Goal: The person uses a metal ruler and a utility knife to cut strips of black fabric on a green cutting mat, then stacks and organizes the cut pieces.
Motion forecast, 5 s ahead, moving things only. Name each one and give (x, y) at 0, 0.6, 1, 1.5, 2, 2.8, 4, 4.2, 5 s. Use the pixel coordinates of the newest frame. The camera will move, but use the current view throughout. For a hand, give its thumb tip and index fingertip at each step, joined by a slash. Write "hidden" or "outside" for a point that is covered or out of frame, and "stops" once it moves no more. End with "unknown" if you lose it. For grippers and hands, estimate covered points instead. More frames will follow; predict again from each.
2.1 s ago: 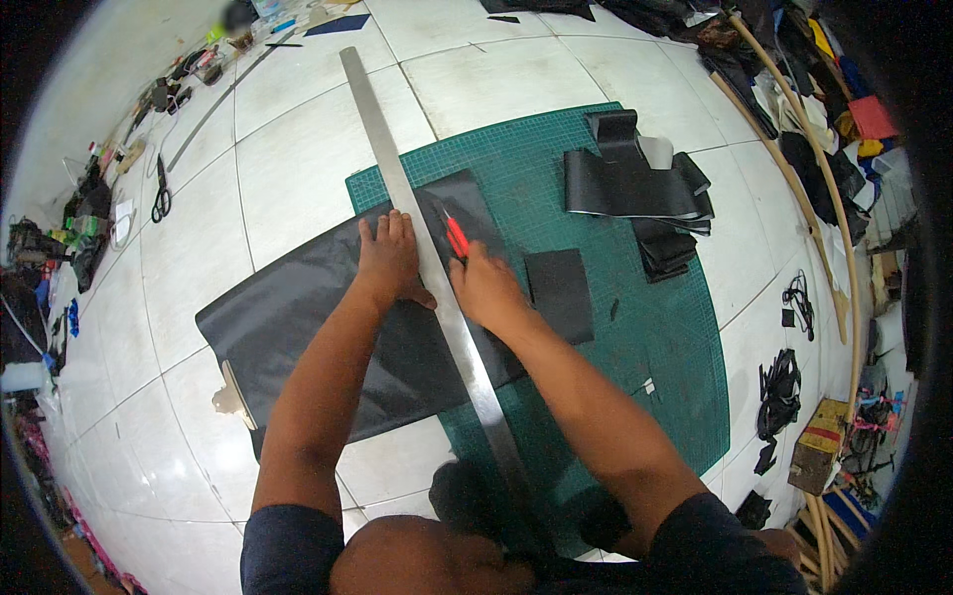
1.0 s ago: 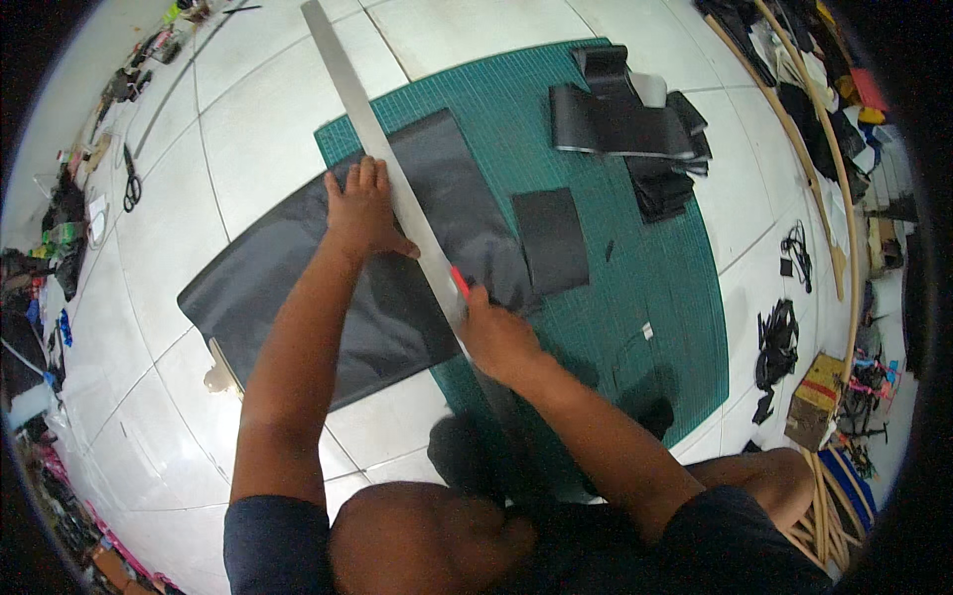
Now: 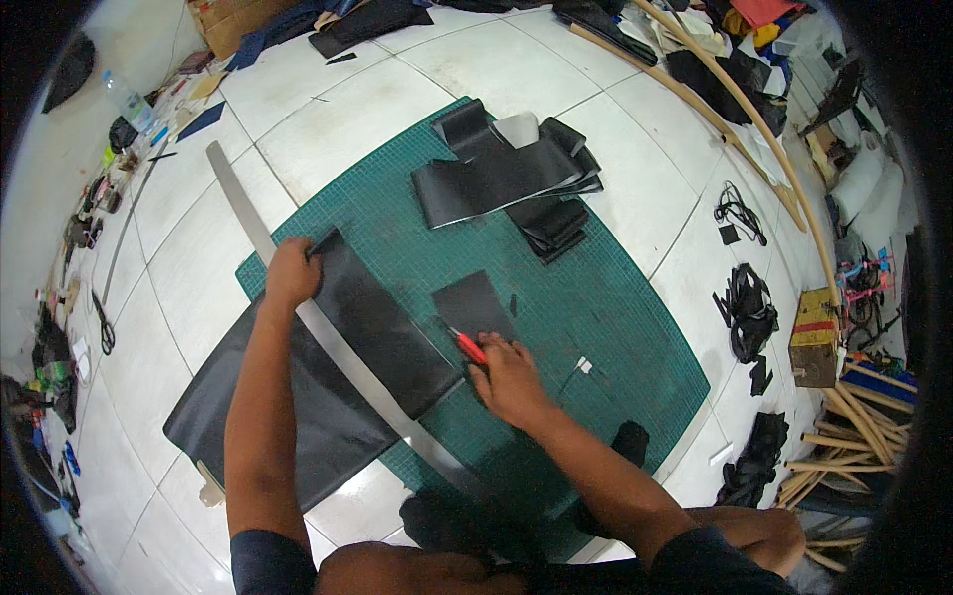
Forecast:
long metal ruler: (341, 353) (341, 353) (341, 353) (330, 331) (315, 352) (322, 361) (353, 316) (356, 316) (358, 339)
red utility knife: (471, 348) (538, 360) (541, 364) (435, 447) (420, 464) (390, 387) (468, 437) (462, 441) (521, 336)
large folded black fabric sheet: (298, 394) (298, 394) (298, 394) (286, 400) (284, 414) (281, 403) (321, 363) (323, 363) (327, 374)
metal bulldog clip: (210, 486) (210, 486) (210, 486) (215, 485) (215, 488) (211, 483) (232, 457) (232, 458) (226, 449)
black fabric strip: (381, 323) (554, 94) (513, 181) (490, 185) stops
left hand: (315, 255)/(309, 244) (464, 42)/(455, 41) (452, 202)/(416, 193) (289, 319)/(271, 306) (290, 327)/(273, 312) (290, 279)/(290, 267) (328, 301)/(305, 276) (328, 300)/(305, 275) (345, 332)/(307, 275)
right hand: (476, 370)/(486, 341) (525, 379)/(537, 366) (522, 380)/(535, 363) (441, 473)/(456, 446) (433, 485)/(439, 458) (390, 411)/(402, 394) (459, 457)/(479, 431) (457, 465)/(471, 437) (490, 370)/(521, 355)

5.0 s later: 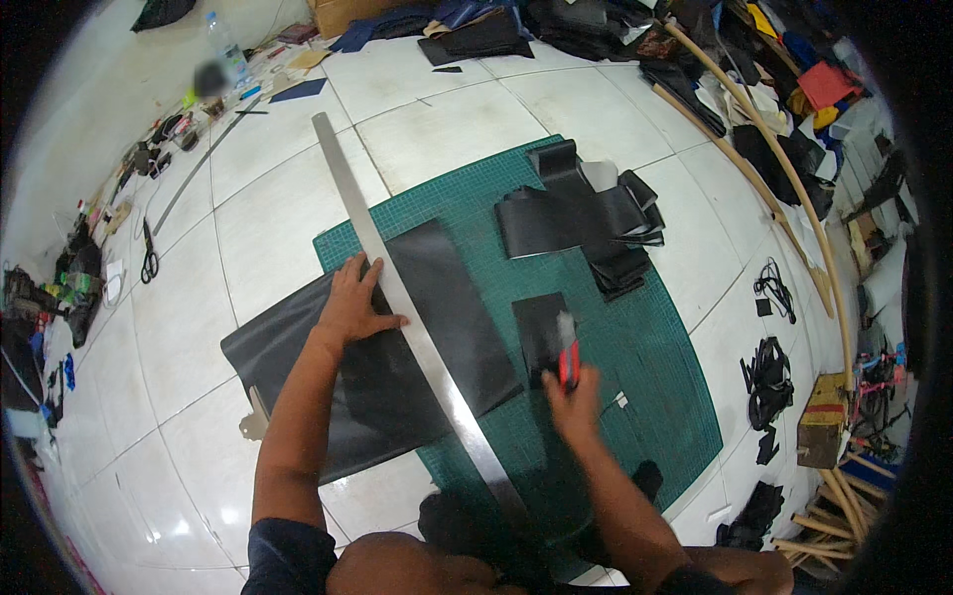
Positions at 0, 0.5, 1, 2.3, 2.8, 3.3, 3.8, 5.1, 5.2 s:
red utility knife: (569, 360) (604, 323) (497, 294) (499, 285) (494, 282) (495, 284) (492, 285) (486, 455) (509, 423)
small black rectangular template: (542, 336) (551, 336) (458, 318) stops
left hand: (403, 324)/(378, 261) (405, 341)/(377, 260) stops
right hand: (535, 386)/(564, 378) (572, 346)/(597, 334) (482, 317)/(496, 307) (483, 318)/(503, 303) (482, 319)/(501, 302) (479, 319)/(498, 300) (480, 319)/(498, 303) (477, 470)/(500, 454) (484, 434)/(509, 422)

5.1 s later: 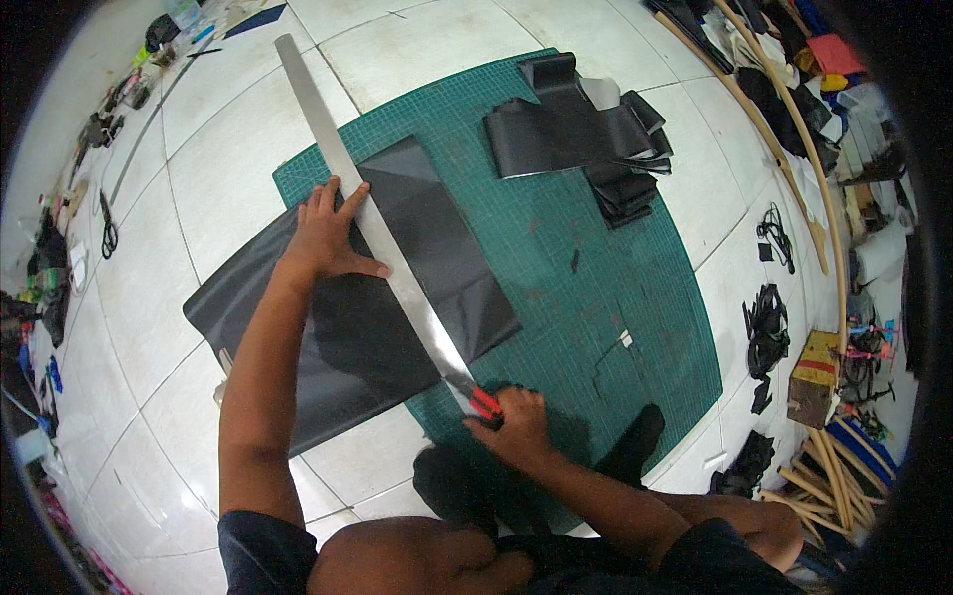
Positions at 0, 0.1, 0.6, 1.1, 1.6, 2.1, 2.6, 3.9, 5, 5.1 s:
red utility knife: (481, 402) (506, 365) (463, 209) (480, 196) (575, 229) (420, 208) (375, 191) (618, 340) (738, 183) (728, 189)
small black rectangular template: (439, 247) (439, 247) (434, 251) (443, 250) (516, 264) (563, 277) stops
black fabric strip: hidden hidden hidden hidden hidden hidden hidden (445, 252) (636, 91) (595, 126)
left hand: (376, 281)/(366, 185) (379, 281)/(365, 185) (378, 281)/(364, 184) (377, 279)/(365, 183) (384, 281)/(343, 184) (386, 279)/(346, 182) (384, 280)/(345, 185) (386, 165)/(362, 133) (546, 87)/(530, 88) (521, 133)/(506, 134)
right hand: (473, 419)/(496, 399) (479, 380)/(506, 364) (445, 256)/(481, 227) (467, 237)/(490, 217) (548, 264)/(567, 248) (428, 247)/(445, 227) (387, 220)/(396, 205) (626, 378)/(634, 355) (722, 176)/(719, 183) (714, 185)/(711, 191)

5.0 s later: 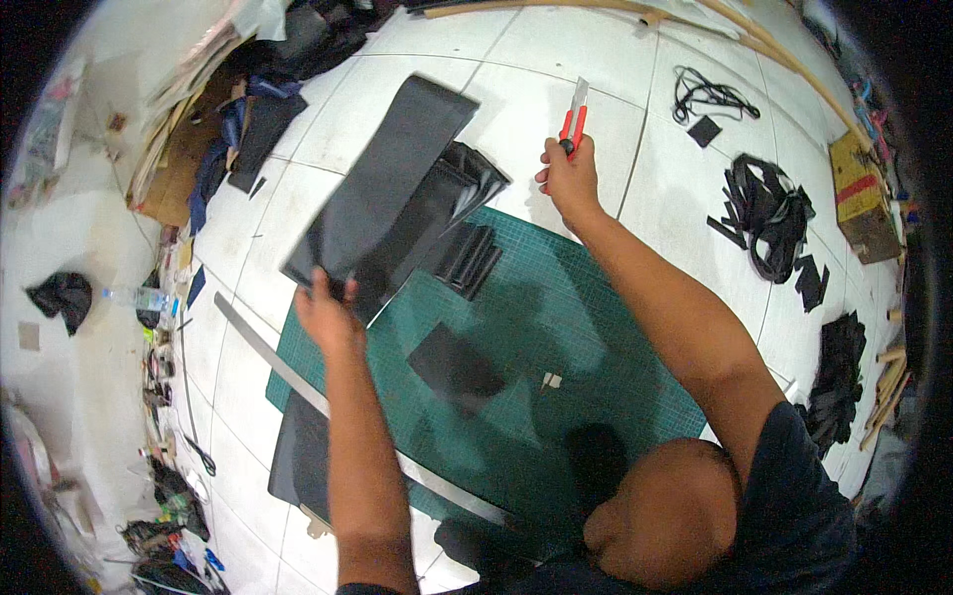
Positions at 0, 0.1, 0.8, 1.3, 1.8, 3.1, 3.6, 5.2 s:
long metal ruler: (320, 403) (320, 403) (320, 403) (320, 403) (320, 403) (341, 420) (344, 428) (349, 422)
red utility knife: (573, 123) (574, 138) (453, 289) (503, 342) (418, 454) (427, 469) (403, 437) (548, 300)
large folded black fabric sheet: (305, 458) (305, 458) (305, 458) (305, 458) (347, 465) (344, 444) stops
metal bulldog clip: (316, 522) (316, 522) (316, 522) (320, 521) (335, 509) (337, 500) (336, 499) hidden
black fabric strip: (380, 186) (407, 220) (408, 239) stops
left hand: (316, 271)/(318, 271) (356, 287)/(355, 288) (319, 413)/(298, 402) (336, 530)/(317, 521) (322, 519)/(320, 518) (331, 507)/(332, 503) (329, 502)/(304, 500) (330, 414)/(300, 393)
right hand: (544, 141)/(557, 144) (549, 154)/(562, 156) (466, 303)/(468, 275) (521, 354)/(518, 331) (428, 476)/(435, 446) (441, 481)/(443, 460) (422, 445)/(425, 422) (456, 496)/(462, 468)

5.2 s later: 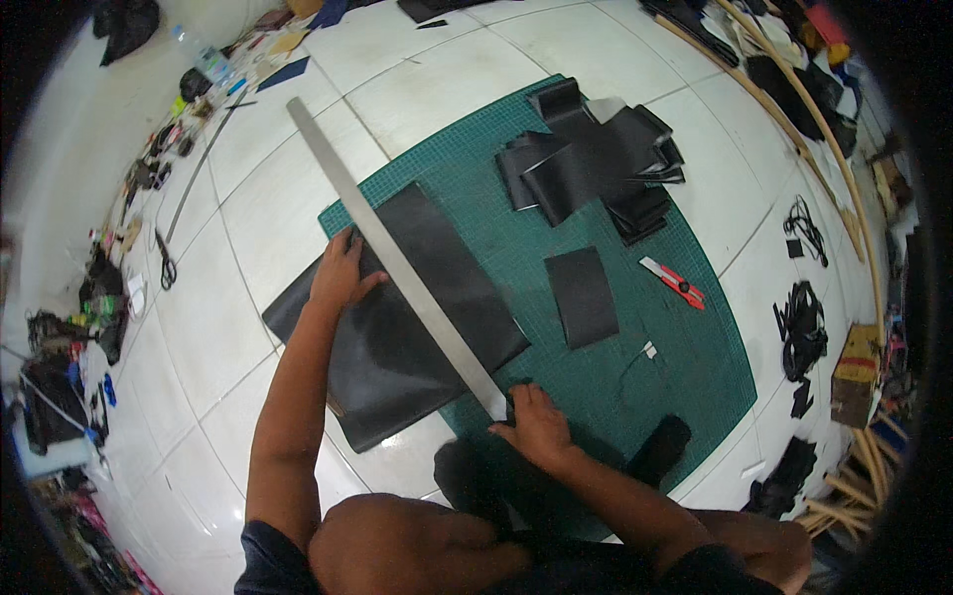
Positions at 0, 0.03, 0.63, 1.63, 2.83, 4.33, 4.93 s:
small black rectangular template: (581, 297) (581, 297) (581, 297) (579, 294) (448, 280) (443, 282) (505, 271)
left hand: (382, 277)/(356, 236) (380, 278)/(355, 238) (388, 294)/(362, 232) (401, 304)/(369, 226) (397, 306)/(369, 228) (393, 305)/(368, 225) (409, 314)/(365, 228)
right hand: (495, 429)/(516, 400) (495, 430)/(515, 400) (499, 441)/(512, 411) (597, 293)/(608, 286) (473, 275)/(484, 259) (470, 277)/(483, 261) (605, 244)/(620, 230)

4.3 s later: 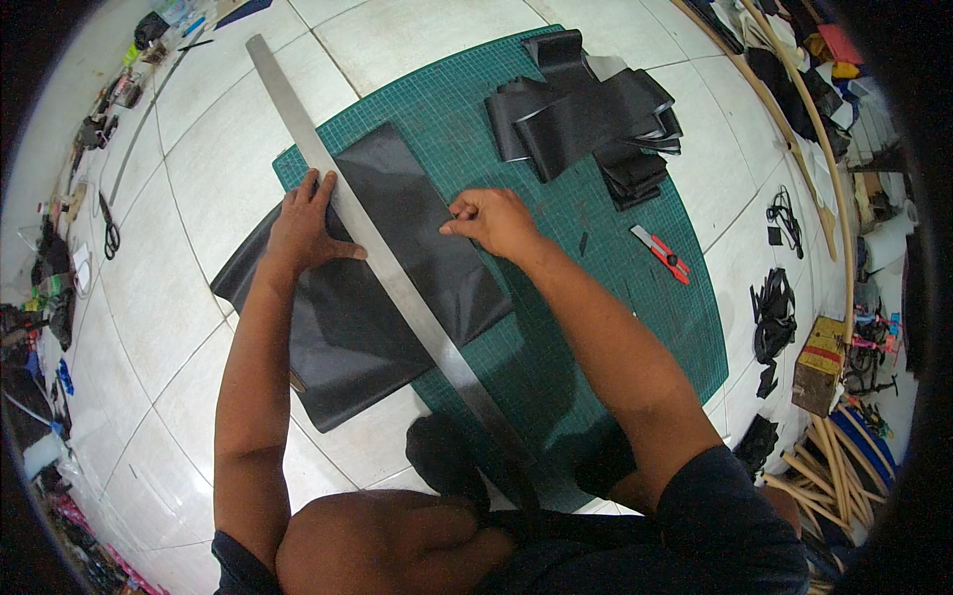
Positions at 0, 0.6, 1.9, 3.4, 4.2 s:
red utility knife: (663, 256) (663, 256) (350, 179) (495, 257) (610, 289)
small black rectangular template: (415, 238) (487, 229) (487, 229) (489, 223) (594, 261)
black fabric strip: hidden hidden hidden (422, 231) (682, 45)
left hand: (355, 264)/(329, 172) (374, 274)/(325, 176) (371, 260)/(329, 177) (360, 161)/(341, 131) outside
right hand: (445, 233)/(460, 215) (596, 207)/(612, 194) (369, 213)/(379, 196) (500, 290)/(508, 259) (591, 311)/(609, 291)

